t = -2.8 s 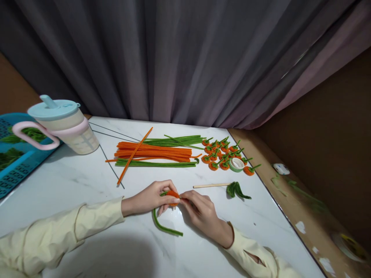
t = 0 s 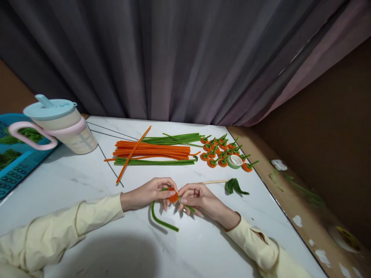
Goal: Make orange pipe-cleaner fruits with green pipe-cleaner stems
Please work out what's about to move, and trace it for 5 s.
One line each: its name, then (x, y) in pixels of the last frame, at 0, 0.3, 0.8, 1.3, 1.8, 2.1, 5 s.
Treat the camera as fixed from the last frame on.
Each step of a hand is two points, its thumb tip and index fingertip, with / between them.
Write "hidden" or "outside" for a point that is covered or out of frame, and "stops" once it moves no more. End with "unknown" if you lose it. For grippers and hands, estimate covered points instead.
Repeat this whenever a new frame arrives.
left hand: (179, 194)/(176, 194) (178, 192)/(178, 189) (169, 195)/(175, 197) (170, 193)/(174, 193) (171, 192)/(174, 194) (170, 194)/(174, 194) (169, 200)/(174, 200)

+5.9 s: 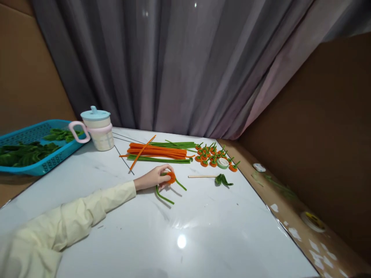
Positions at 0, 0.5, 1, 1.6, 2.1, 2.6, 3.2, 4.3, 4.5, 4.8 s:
orange pipe-cleaner fruit with long green stem: (171, 178) (171, 173) (169, 174) (169, 176) (170, 174) (169, 175) (169, 175) (174, 166) (173, 167) (172, 169)
left hand: (173, 178)/(174, 176) (170, 173)/(173, 169) (170, 174)/(172, 171) (172, 176)/(173, 175) (175, 178)/(175, 176) (175, 178)/(172, 176) (176, 178)/(172, 174) (177, 170)/(175, 172) stops

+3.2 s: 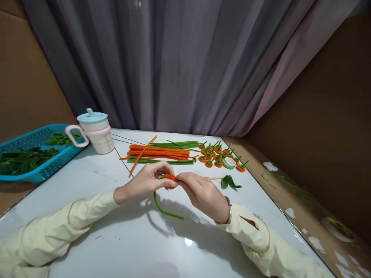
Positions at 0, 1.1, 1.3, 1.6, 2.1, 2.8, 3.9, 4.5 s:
orange pipe-cleaner fruit with long green stem: (170, 180) (175, 170) (174, 171) (173, 172) (172, 174) (173, 174) (176, 177) (176, 177)
left hand: (177, 184)/(173, 179) (179, 174)/(177, 176) (178, 174)/(176, 174) (178, 176)/(178, 178) (177, 177)/(174, 179) (176, 175)/(175, 179) (181, 176)/(180, 180) (180, 177)/(181, 173)
right hand: (181, 183)/(175, 183) (183, 179)/(180, 172) (180, 184)/(176, 176) (178, 184)/(174, 179) (177, 181)/(173, 187) (176, 180)/(177, 184) (183, 179)/(181, 184) (183, 177)/(182, 180)

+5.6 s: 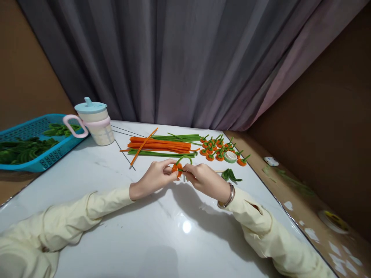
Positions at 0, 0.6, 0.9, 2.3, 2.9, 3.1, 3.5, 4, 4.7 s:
orange pipe-cleaner fruit with long green stem: (177, 169) (176, 166) (173, 165) (173, 177) (173, 178) (173, 179) (174, 177) (171, 180) (168, 177)
left hand: (180, 173)/(181, 168) (183, 168)/(178, 168) (181, 165)/(171, 164) (167, 172)/(170, 176) (164, 175)/(169, 174) (167, 174)/(169, 176) (167, 174)/(166, 177) (172, 177)/(172, 176) (169, 177)/(171, 178)
right hand: (186, 173)/(184, 176) (186, 176)/(181, 178) (180, 177)/(180, 178) (177, 176)/(177, 178) (174, 178)/(172, 177) (174, 178)/(172, 177) (175, 176)/(173, 176) (171, 179)/(171, 178) (179, 178)/(174, 182)

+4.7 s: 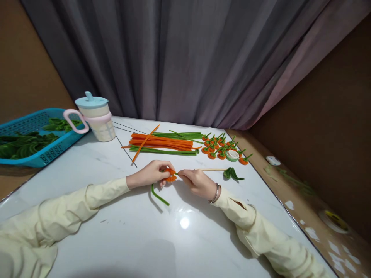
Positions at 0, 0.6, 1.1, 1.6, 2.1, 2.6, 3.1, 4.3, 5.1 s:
orange pipe-cleaner fruit with long green stem: (170, 175) (169, 176) (174, 175) (174, 176) (176, 181) (176, 181) (177, 181) (173, 174) (173, 173)
left hand: (172, 175)/(174, 176) (169, 176)/(173, 176) (175, 178)/(176, 179) (175, 174)/(173, 179) (179, 176)/(174, 178) (177, 173)/(173, 178) (174, 173)/(171, 178) (178, 173)/(178, 172) (180, 172)/(177, 172)
right hand: (182, 176)/(177, 180) (175, 183)/(174, 176) (182, 176)/(178, 177) (178, 181)/(180, 173) (178, 185)/(177, 171) (176, 180)/(177, 178) (177, 181)/(177, 178) (181, 175)/(177, 175) (186, 177)/(178, 181)

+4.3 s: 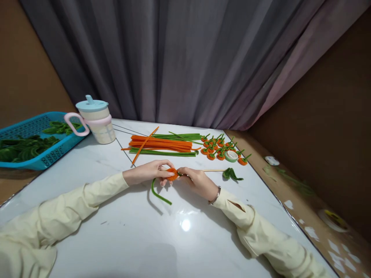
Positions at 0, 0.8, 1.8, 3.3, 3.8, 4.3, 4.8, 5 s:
orange pipe-cleaner fruit with long green stem: (172, 175) (172, 174) (173, 173) (175, 166) (176, 169) (175, 176) (174, 183) (175, 180)
left hand: (177, 173)/(177, 173) (179, 172)/(176, 172) (177, 171)/(175, 172) (180, 168)/(179, 170) (179, 172)/(178, 170) (182, 170)/(185, 179) (183, 175)/(180, 188) (182, 179)/(182, 184)
right hand: (180, 176)/(177, 176) (185, 178)/(178, 182) (181, 177)/(174, 175) (180, 175)/(174, 177) (182, 175)/(179, 179) (182, 179)/(180, 184) stops

